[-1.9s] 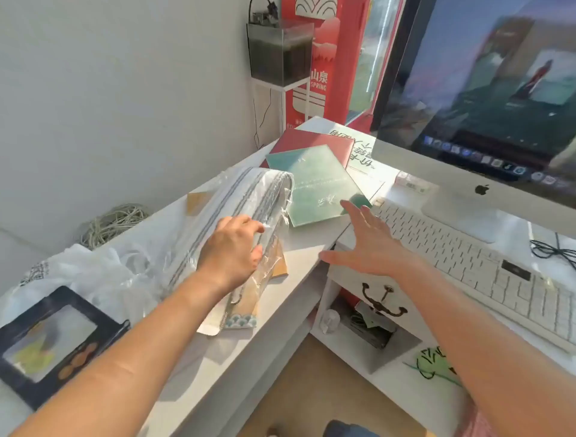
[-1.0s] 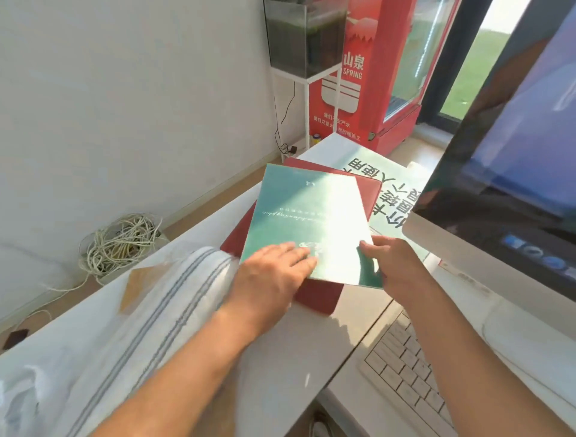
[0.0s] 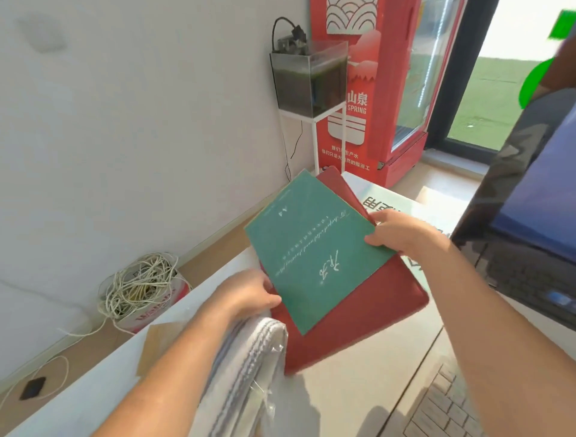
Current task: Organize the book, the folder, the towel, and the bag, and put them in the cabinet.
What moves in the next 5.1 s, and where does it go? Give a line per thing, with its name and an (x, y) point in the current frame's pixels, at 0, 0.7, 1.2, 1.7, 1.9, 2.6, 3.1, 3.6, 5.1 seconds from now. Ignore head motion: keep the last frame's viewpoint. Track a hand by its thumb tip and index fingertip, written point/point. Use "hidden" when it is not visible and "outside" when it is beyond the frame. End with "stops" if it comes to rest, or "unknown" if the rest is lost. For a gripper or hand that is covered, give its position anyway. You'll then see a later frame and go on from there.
green A4 book: (315, 248) (312, 284) (305, 296) (305, 296) (305, 296) (305, 296) (305, 296) (305, 296) (350, 360)
red folder: (356, 302) (360, 338) (377, 345) (377, 345) (377, 345) (377, 345) (377, 345) (377, 345) (369, 361)
striped towels in clear wrap: (243, 378) (189, 415) (173, 428) outside outside outside outside stops
white and brown paper envelopes: (160, 344) (160, 344) (160, 344) (160, 344) (160, 344) (160, 344) outside outside (301, 286)
left hand: (274, 298)/(271, 295) outside/(159, 371) (168, 419)/(119, 363) outside outside outside outside outside (291, 325)/(249, 301)
right hand: (370, 240)/(365, 233) (282, 343)/(300, 294) (170, 420)/(195, 364) outside/(87, 378) outside/(35, 402) outside outside/(264, 436) (243, 392)/(254, 363) (338, 272)/(343, 256)

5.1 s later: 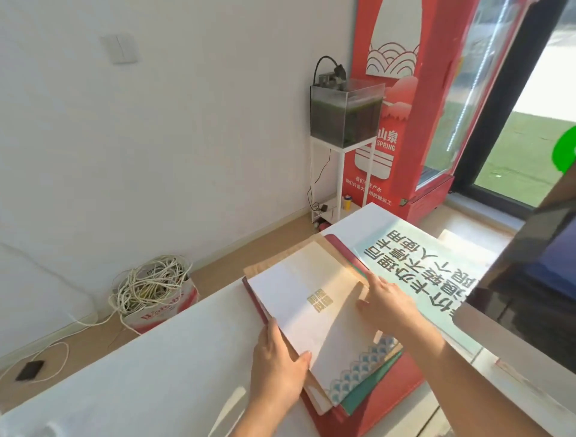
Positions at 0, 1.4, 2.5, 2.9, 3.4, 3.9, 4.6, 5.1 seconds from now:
green A4 book: (364, 389) outside outside stops
red folder: (383, 396) outside outside stops
striped towels in clear wrap: outside outside outside (192, 342) (332, 317) (342, 289) stops
white and brown paper envelopes: (320, 306) (260, 361) (226, 404) stops
left hand: (308, 343)/(269, 313) outside/(243, 402) outside outside/(20, 400) outside outside outside outside
right hand: (359, 298)/(365, 283) (290, 357)/(309, 321) outside outside/(174, 333) (312, 330)/(310, 286) outside outside outside

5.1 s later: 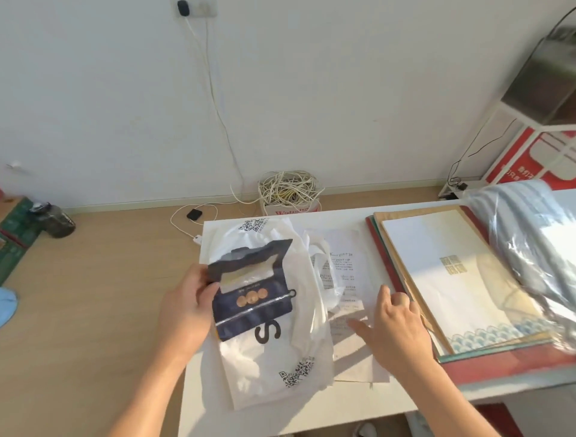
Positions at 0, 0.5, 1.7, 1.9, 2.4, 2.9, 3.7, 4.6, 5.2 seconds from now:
red folder: (500, 363) (500, 363) (500, 363) (500, 363) (500, 363) (500, 363) (505, 369) (473, 413) (442, 413)
white plastic bag: (275, 320) (294, 325) (296, 327) (287, 327) (386, 293) (469, 303) (462, 310) (462, 335) (450, 341)
dark pouch with clear window: (252, 288) (281, 282) (295, 281) (284, 280) (404, 218) (496, 257) (491, 255) (510, 272) (489, 291)
printed paper document: (349, 302) (353, 279) (464, 277) (464, 277) (464, 277) (464, 277) (449, 344) (444, 367) (422, 368)
left hand: (214, 282)/(217, 279) (245, 328)/(292, 294) (275, 260)/(270, 227) (259, 307)/(232, 273) (347, 230)/(343, 180) (435, 277)/(393, 232) (448, 270)/(395, 241) (464, 269)/(470, 227) (437, 270)/(427, 224)
right hand: (349, 313)/(384, 282) (390, 314)/(384, 290) (323, 291)/(343, 274) (316, 288)/(334, 273) (440, 244)/(454, 207) (534, 272)/(542, 250) (493, 265)/(497, 248) outside (517, 389)/(562, 403)

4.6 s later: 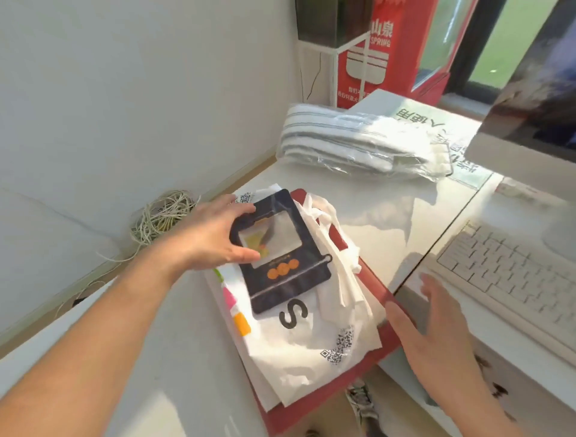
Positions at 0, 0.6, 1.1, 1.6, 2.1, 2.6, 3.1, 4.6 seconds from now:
red folder: (333, 383) (328, 374) outside (354, 417) outside outside outside (309, 338)
white plastic bag: (301, 311) (301, 322) (351, 422) (343, 432) outside outside outside (275, 359)
dark pouch with clear window: (277, 248) (281, 264) (304, 344) (306, 358) (336, 421) outside outside (257, 337)
printed paper document: (261, 387) (264, 387) outside outside outside outside outside hidden
left hand: (261, 255)/(256, 204) (261, 257)/(243, 211) (270, 334)/(206, 289) outside outside outside outside (279, 392)/(262, 367)
right hand: (385, 301)/(418, 270) (344, 344)/(385, 323) (406, 435)/(455, 363) (446, 351)/(430, 369) outside/(434, 422) outside outside/(381, 413) (312, 380)/(301, 367)

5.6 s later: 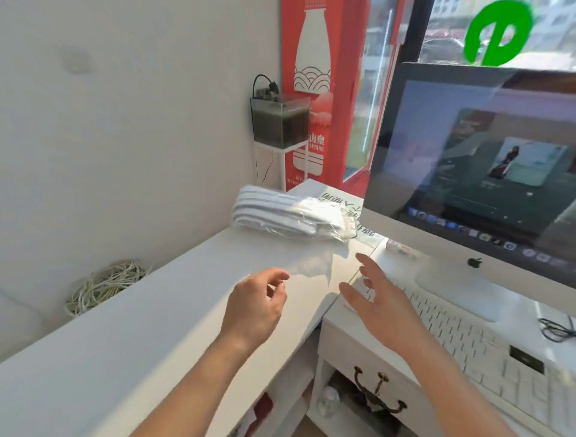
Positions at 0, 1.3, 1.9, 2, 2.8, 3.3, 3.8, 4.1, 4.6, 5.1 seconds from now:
striped towels in clear wrap: (292, 214) (274, 248) (230, 225) (228, 251) (217, 364) outside outside outside outside outside
left hand: (284, 283)/(292, 276) (241, 256)/(271, 231) (239, 212)/(236, 234) (222, 235)/(219, 253) (202, 347)/(181, 347) outside/(324, 408) outside outside outside outside
right hand: (340, 282)/(354, 248) (280, 241)/(293, 220) (256, 285)/(239, 237) (231, 297)/(210, 254) (210, 342)/(227, 315) outside/(387, 421) outside outside outside outside

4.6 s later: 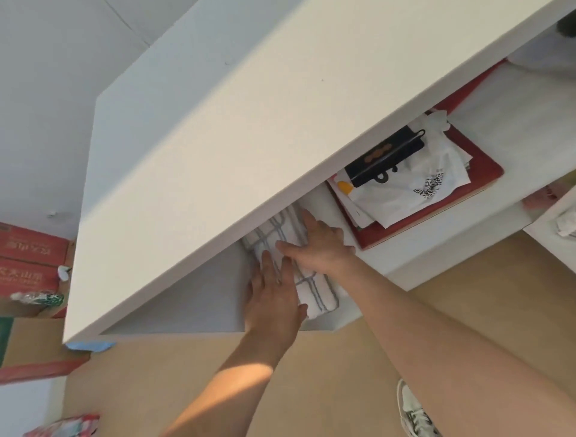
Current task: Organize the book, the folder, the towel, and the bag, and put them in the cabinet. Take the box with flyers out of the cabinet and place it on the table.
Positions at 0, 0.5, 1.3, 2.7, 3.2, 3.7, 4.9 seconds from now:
striped towels in clear wrap: (288, 257) (276, 245) (272, 238) (272, 238) (272, 238) (272, 238) hidden
cardboard box with flyers: (393, 322) (393, 322) (393, 322) (413, 344) hidden hidden hidden
left hand: (306, 298)/(284, 246) (305, 294)/(306, 248) (405, 373)/(410, 340) (362, 372)/(358, 362) outside unknown
right hand: (278, 242)/(302, 207) (312, 281)/(310, 249) (472, 345)/(463, 314) (473, 375)/(457, 366) unknown

